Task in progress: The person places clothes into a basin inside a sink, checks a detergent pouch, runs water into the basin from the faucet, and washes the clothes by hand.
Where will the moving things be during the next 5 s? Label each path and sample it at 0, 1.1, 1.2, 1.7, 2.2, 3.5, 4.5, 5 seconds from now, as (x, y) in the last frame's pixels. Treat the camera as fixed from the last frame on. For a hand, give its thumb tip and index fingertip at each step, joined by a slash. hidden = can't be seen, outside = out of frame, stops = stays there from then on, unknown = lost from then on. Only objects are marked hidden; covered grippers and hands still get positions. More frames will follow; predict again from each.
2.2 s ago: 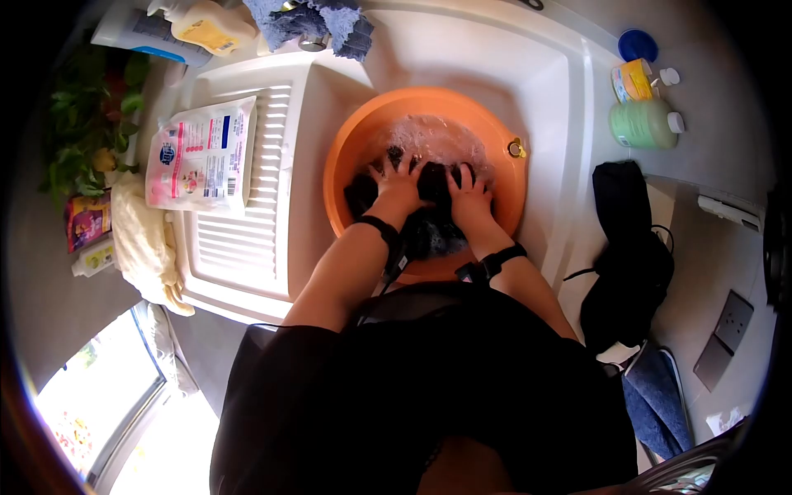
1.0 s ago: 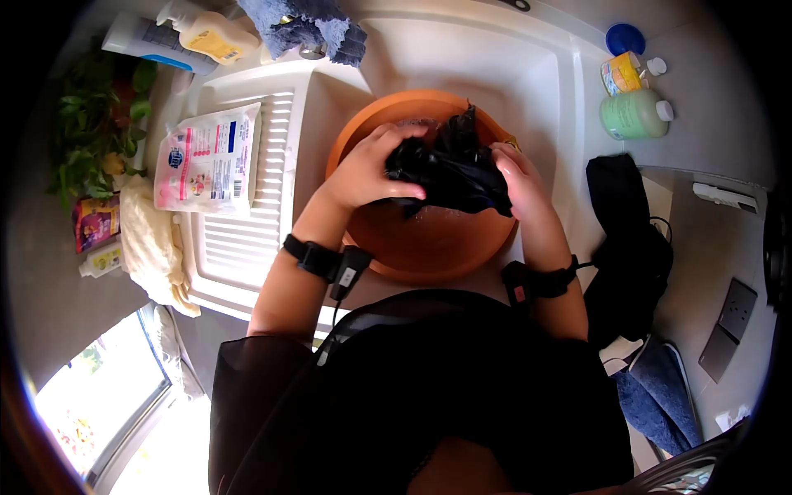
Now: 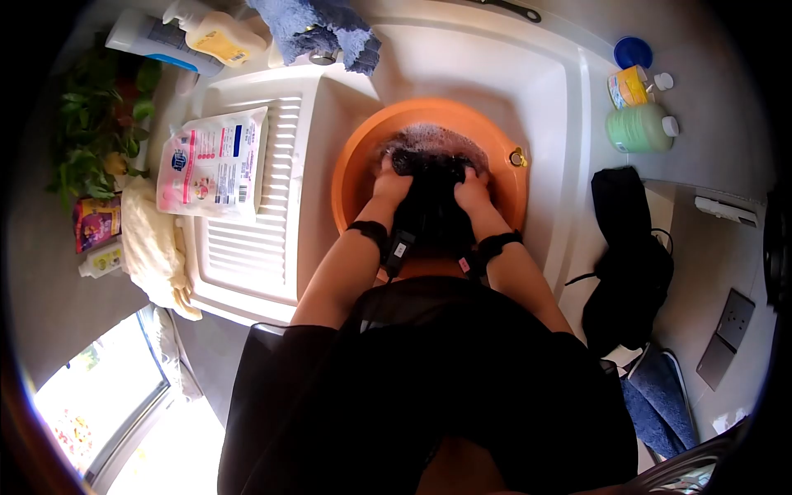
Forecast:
wet black garment: (432, 200) (432, 196) (433, 200) (432, 211) (441, 219) (439, 194) (443, 228) (434, 196)
left hand: (417, 178)/(400, 149) (402, 194)/(397, 149) (412, 194)/(403, 141) (423, 190)/(415, 153) (459, 189)/(448, 170) (426, 199)/(434, 159) (449, 169)/(442, 167) (421, 218)/(424, 187)
right hand: (456, 179)/(462, 164) (471, 200)/(487, 177) (463, 192)/(476, 157) (451, 187)/(453, 161) (458, 159)/(445, 160) (449, 209)/(458, 164) (452, 164)/(439, 167) (457, 210)/(457, 194)

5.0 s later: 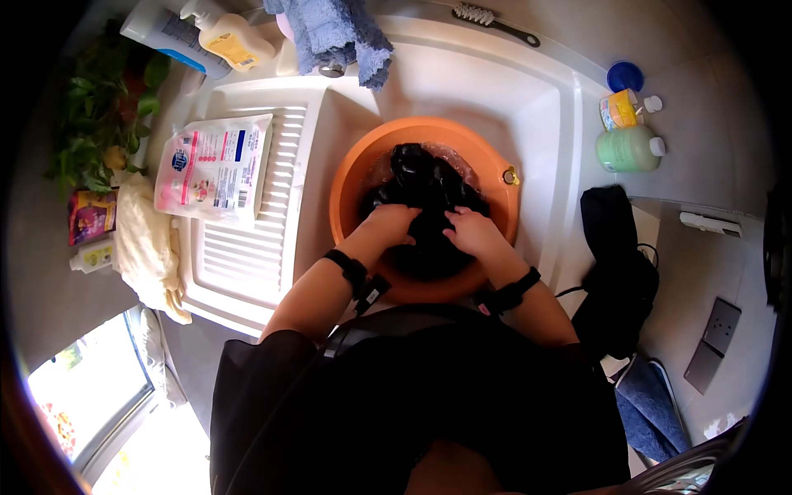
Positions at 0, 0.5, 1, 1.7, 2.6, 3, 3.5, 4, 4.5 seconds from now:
wet black garment: (428, 210) (427, 228) (435, 242) (422, 256) (379, 272) (366, 264) (308, 388) (367, 287) (386, 291)
left hand: (415, 232)/(419, 202) (412, 208)/(416, 172) (456, 211)/(446, 197) (359, 248)/(370, 228) (270, 237)/(261, 229) (225, 190)/(221, 162) unknown
right hand: (451, 225)/(451, 209) (445, 226)/(451, 188) (464, 178)/(441, 187) (471, 277)/(479, 258) (482, 287)/(502, 270) (572, 302)/(584, 284) unknown

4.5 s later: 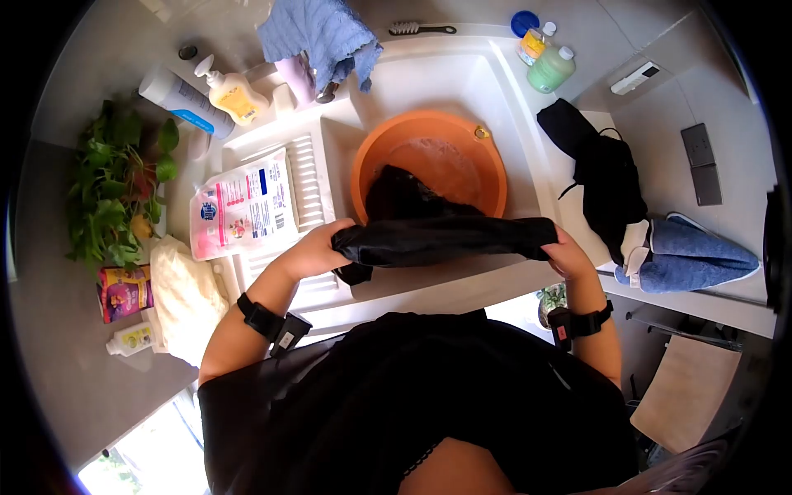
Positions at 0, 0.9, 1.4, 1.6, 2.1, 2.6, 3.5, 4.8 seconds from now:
wet black garment: (431, 230) (473, 224) (439, 223) (440, 188) (433, 187) (429, 194) (442, 194) (443, 194)
left hand: (360, 257)/(363, 235) (383, 207)/(405, 159) (373, 216)/(381, 195) (384, 170)/(385, 141) (424, 201)/(416, 156) (420, 220)/(422, 174) (448, 178)/(444, 153) (447, 171)/(438, 150)
right hand: (538, 245)/(528, 222) (712, 207)/(697, 169) (515, 203)/(515, 195) (496, 162)/(510, 149) (456, 213)/(456, 167) (447, 228)/(447, 181) (467, 148)/(448, 149) (460, 154)/(450, 149)

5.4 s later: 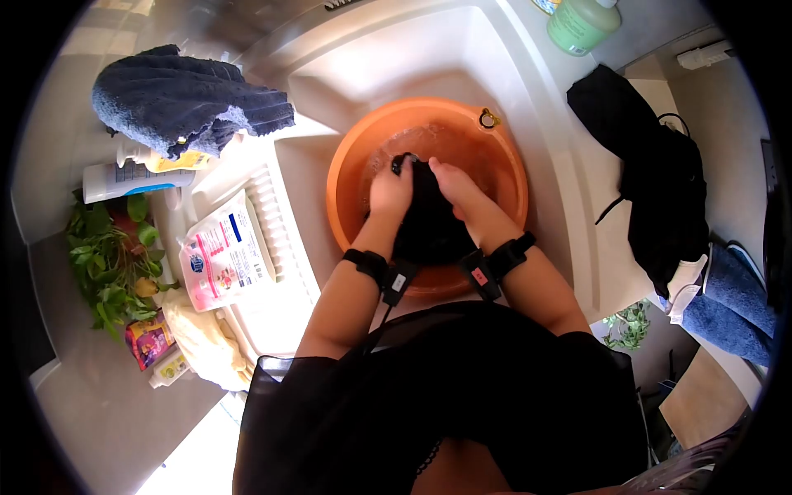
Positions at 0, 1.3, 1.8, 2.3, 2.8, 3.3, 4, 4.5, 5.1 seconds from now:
wet black garment: (428, 217) (435, 223) (431, 208) (441, 210) (434, 220) (432, 202) (440, 211) (434, 206) (434, 200)
left hand: (410, 163)/(399, 164) (435, 169)/(429, 169) (420, 192)/(428, 146) (456, 184)/(438, 148) (432, 163)/(427, 164) (430, 208)/(437, 156) (456, 193)/(436, 160) (409, 172)/(397, 161) (433, 189)/(423, 146)
right hand: (436, 157)/(427, 168) (437, 156)/(427, 159) (447, 194)/(460, 158) (474, 143)/(444, 151) (437, 162)/(425, 173) (447, 221)/(456, 164) (445, 155)/(429, 158) (443, 165)/(449, 152) (451, 195)/(456, 152)

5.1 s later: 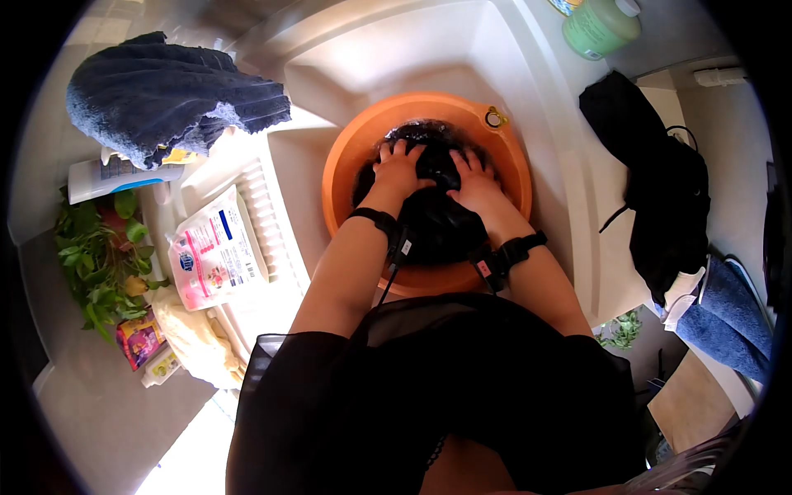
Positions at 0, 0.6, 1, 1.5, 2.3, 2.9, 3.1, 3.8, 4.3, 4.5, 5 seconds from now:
wet black garment: (433, 198) (434, 221) (428, 207) (434, 212) (429, 216) (430, 210) (430, 211) (439, 221) (427, 218) (418, 224) (383, 268)
left hand: (433, 186)/(423, 142) (448, 171)/(436, 156) (410, 180)/(397, 163) (417, 195)/(422, 148) (411, 160)/(405, 156) (409, 206)/(398, 170) (421, 206)/(431, 159) (453, 172)/(440, 165) (423, 220)/(413, 189) (405, 224)/(388, 202) (361, 241)/(341, 226)
right hand: (450, 193)/(458, 148) (443, 148)/(426, 151) (440, 179)/(446, 165) (451, 196)/(466, 154) (430, 167)/(436, 162) (450, 203)/(470, 154) (451, 218)/(465, 154) (451, 154)/(440, 152) (450, 187)/(456, 163) (450, 217)/(455, 182) (405, 301)/(406, 274)

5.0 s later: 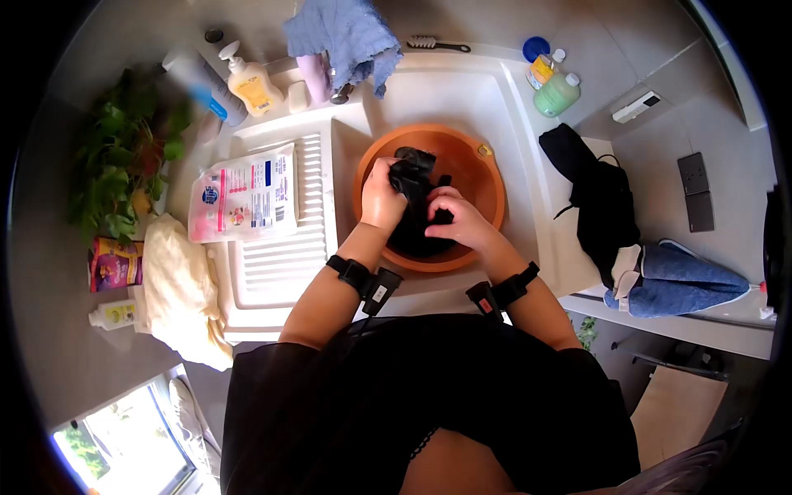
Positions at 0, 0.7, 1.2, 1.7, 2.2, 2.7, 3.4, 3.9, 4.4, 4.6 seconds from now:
wet black garment: (418, 204) (452, 214) (455, 224) (455, 224) (451, 228) (501, 185) (451, 220) (428, 199) (438, 216) (439, 209)
left hand: (405, 184)/(400, 166) (428, 222)/(414, 207) (398, 225)/(394, 221) (447, 262)/(421, 245) (404, 247)/(391, 235) (409, 150)/(408, 132) (425, 247)/(410, 237) (393, 179)/(386, 179) (430, 195)/(411, 170) (425, 183)/(400, 164)
right hand: (430, 230)/(431, 214) (500, 167)/(505, 155) (512, 180)/(520, 173) (504, 176)/(501, 164) (510, 196)/(501, 184) (601, 99)/(583, 69) (491, 193)/(489, 191) (448, 158)/(447, 148) (438, 184)/(434, 166) (433, 162)/(432, 165)

